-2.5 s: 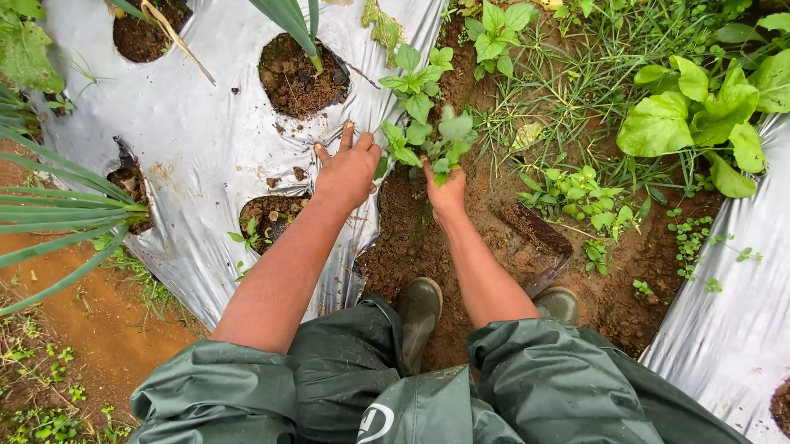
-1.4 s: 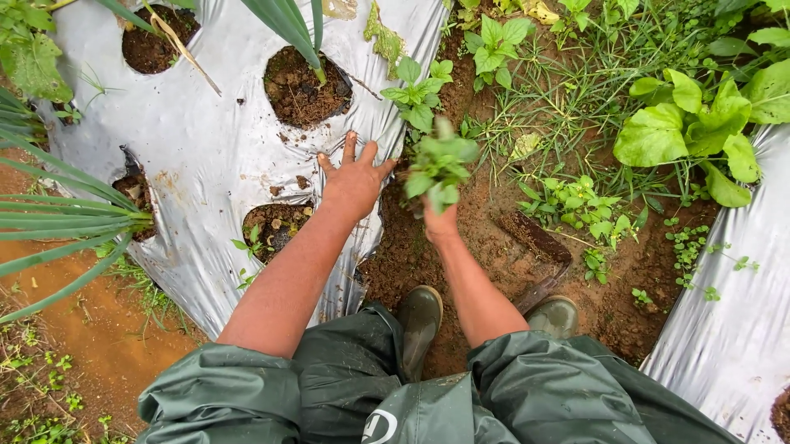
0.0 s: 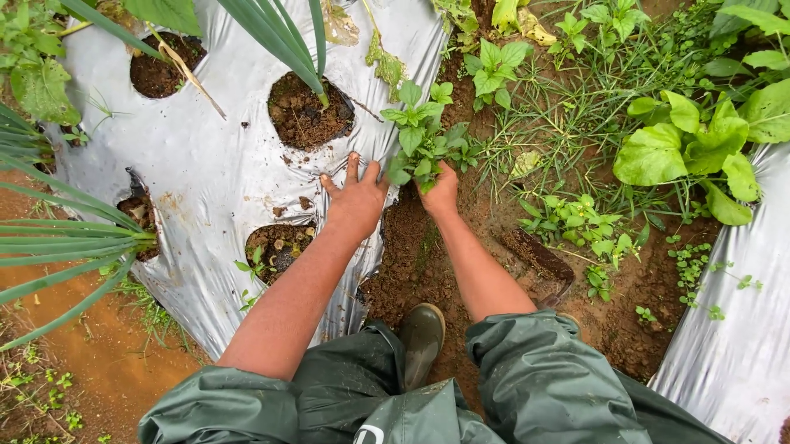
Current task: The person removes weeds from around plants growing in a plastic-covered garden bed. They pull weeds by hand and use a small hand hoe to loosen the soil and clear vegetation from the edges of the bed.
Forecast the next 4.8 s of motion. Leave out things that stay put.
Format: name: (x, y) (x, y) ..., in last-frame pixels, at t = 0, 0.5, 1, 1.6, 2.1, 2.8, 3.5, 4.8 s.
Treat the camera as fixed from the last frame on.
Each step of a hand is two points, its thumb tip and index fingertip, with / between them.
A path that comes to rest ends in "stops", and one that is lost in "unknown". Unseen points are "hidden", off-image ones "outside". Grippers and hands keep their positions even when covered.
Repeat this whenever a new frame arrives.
bunch of leafy green weeds: (437, 154) (460, 139) (451, 127) (448, 158) (430, 177) (441, 222) (485, 190) (202, 274)
left hand: (360, 211)/(385, 181) (360, 210)/(385, 180) (360, 211)/(385, 180) (364, 213)/(384, 180) (361, 211)/(383, 179) (366, 212)/(380, 178) (367, 216)/(377, 180) (256, 341)/(193, 268)
right hand: (409, 171)/(420, 160) (449, 163)/(463, 161) (434, 154)/(440, 155) (437, 177)/(442, 174) (429, 195)/(435, 191) (447, 244)/(453, 238) (470, 214)/(479, 214) (227, 307)/(249, 266)

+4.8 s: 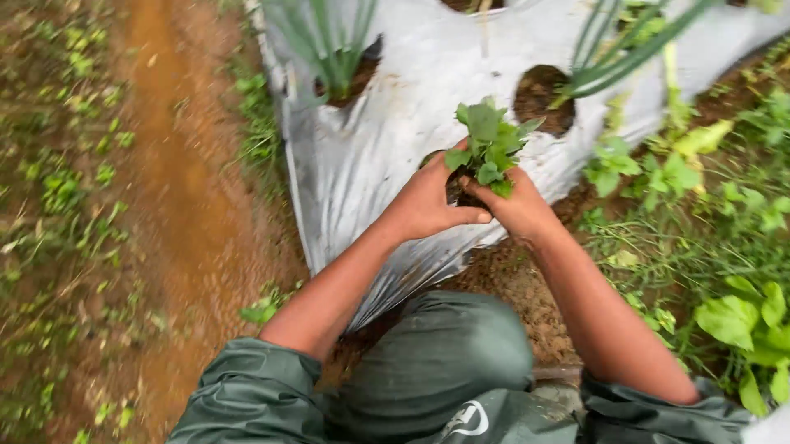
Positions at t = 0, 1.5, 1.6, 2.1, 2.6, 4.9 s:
bunch of leafy green weeds: (489, 146) (264, 290) (266, 284) (279, 278) stops
small hand hoe with wooden handle: (594, 354) (594, 354) (594, 354) (594, 354) (594, 354) (656, 254)
left hand: (494, 217)/(475, 136) (273, 300)/(246, 310) (278, 298)/(254, 305) (280, 258)/(246, 256) (395, 187)/(400, 178) unknown
right hand: (460, 180)/(473, 166) (293, 231)/(283, 210) (311, 209)/(300, 184) (559, 179)/(553, 139) (563, 317)/(592, 307) (642, 278)/(654, 282)

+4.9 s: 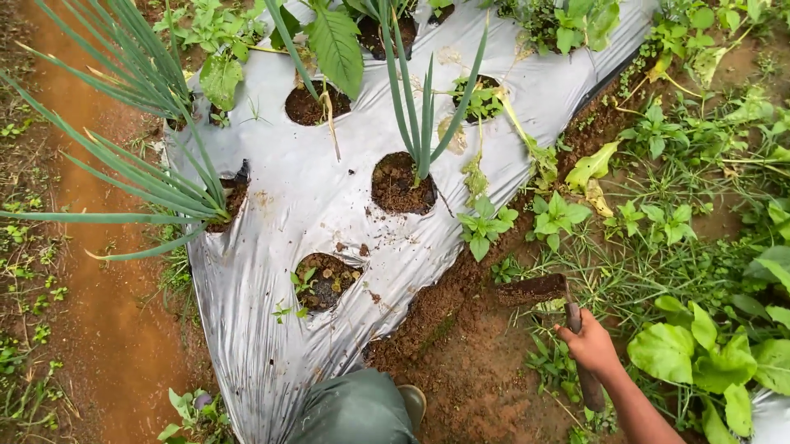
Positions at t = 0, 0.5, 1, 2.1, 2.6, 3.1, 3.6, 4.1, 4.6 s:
small hand hoe with wooden handle: (567, 296) (564, 270) (611, 270) (415, 188) (396, 202) (374, 213) (397, 189) (378, 220) (373, 219)
right hand: (555, 327)/(569, 329) (557, 304)/(568, 304) (585, 313)/(597, 313) (424, 239)/(436, 228) (408, 250)/(415, 241) (399, 256)/(405, 245) (407, 236)/(413, 231) (401, 251)/(408, 246) (399, 250)/(409, 243)

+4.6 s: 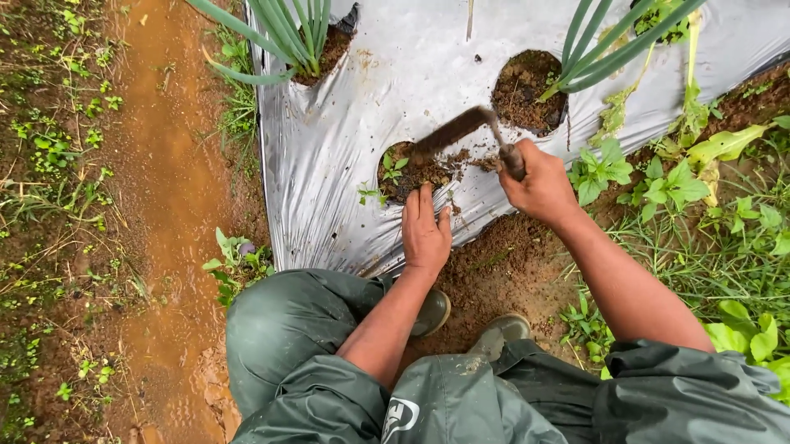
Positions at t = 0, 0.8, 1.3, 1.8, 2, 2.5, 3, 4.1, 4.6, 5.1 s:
small hand hoe with wooden handle: (492, 123) (530, 96) (490, 114) (471, 122) (519, 90) (473, 120) (502, 88) (575, 108) (544, 120) (532, 116)
left hand: (445, 206)/(428, 181) (446, 210)/(428, 182) (483, 208)/(429, 185) (481, 215)/(430, 185) (480, 218)/(431, 185) (474, 223)/(434, 187) (475, 225)/(437, 188) (429, 187)/(434, 173) (438, 197)/(431, 198) (427, 193)/(417, 188)
right hand: (501, 168)/(515, 163) (514, 159)/(530, 156) (492, 159)/(509, 156) (490, 159)/(502, 154) (498, 143)/(511, 142) (490, 163)/(501, 157) (494, 153)/(505, 148) (551, 165)/(565, 164) (532, 173)/(545, 172) (521, 172)/(535, 173)

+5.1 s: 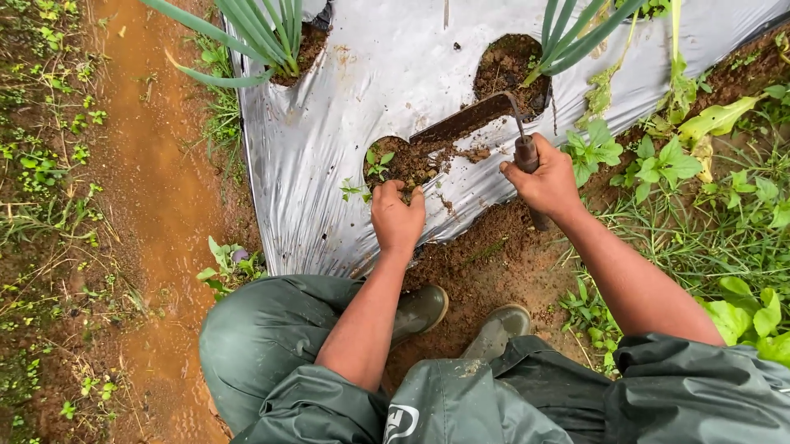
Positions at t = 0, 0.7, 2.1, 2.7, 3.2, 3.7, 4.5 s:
small hand hoe with wooden handle: (515, 110) (493, 92) (474, 104) (538, 93) (562, 106) (567, 107) (578, 138)
left hand: (415, 193)/(404, 189) (430, 198)/(420, 190) (439, 197)/(429, 185) (422, 181)/(430, 174) (409, 173)/(431, 170) (411, 189)/(441, 172) (407, 161)/(428, 171)
right hand: (508, 167)/(522, 166) (489, 152)/(503, 151) (483, 153)/(493, 150) (535, 153)/(547, 150) (549, 164)/(563, 164) (543, 171)/(559, 169) (548, 189)/(564, 190)

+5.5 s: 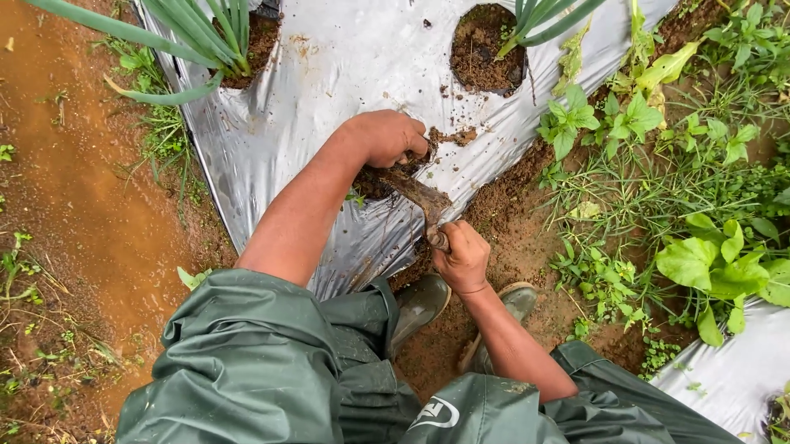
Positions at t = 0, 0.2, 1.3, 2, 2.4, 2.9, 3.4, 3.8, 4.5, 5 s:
small hand hoe with wooden handle: (433, 212) (428, 213) (515, 205) (476, 185) (475, 184) (508, 174) (486, 180) (510, 168) (494, 151) (583, 212)
clump of soil and roots: (415, 152) (417, 149) (420, 152) (413, 161) (412, 149) (400, 109) (364, 99) (361, 94) (362, 89) (386, 93)
left hand: (402, 163)/(413, 161) (401, 165)/(410, 161) (403, 158)/(410, 157) (404, 163)/(402, 163) (397, 140)/(406, 138) (389, 107)/(396, 95) (354, 96)/(354, 83) (354, 96)/(350, 82) (356, 94)/(352, 81) (379, 95)/(378, 82)
right hand: (437, 232)/(442, 233) (433, 237)/(439, 237) (471, 232)/(485, 237) (435, 226)/(456, 228) (434, 225)/(453, 225) (452, 213)/(471, 217) (459, 231)/(472, 222) (461, 205)/(476, 206) (444, 196)/(457, 198) (538, 214)/(544, 222)

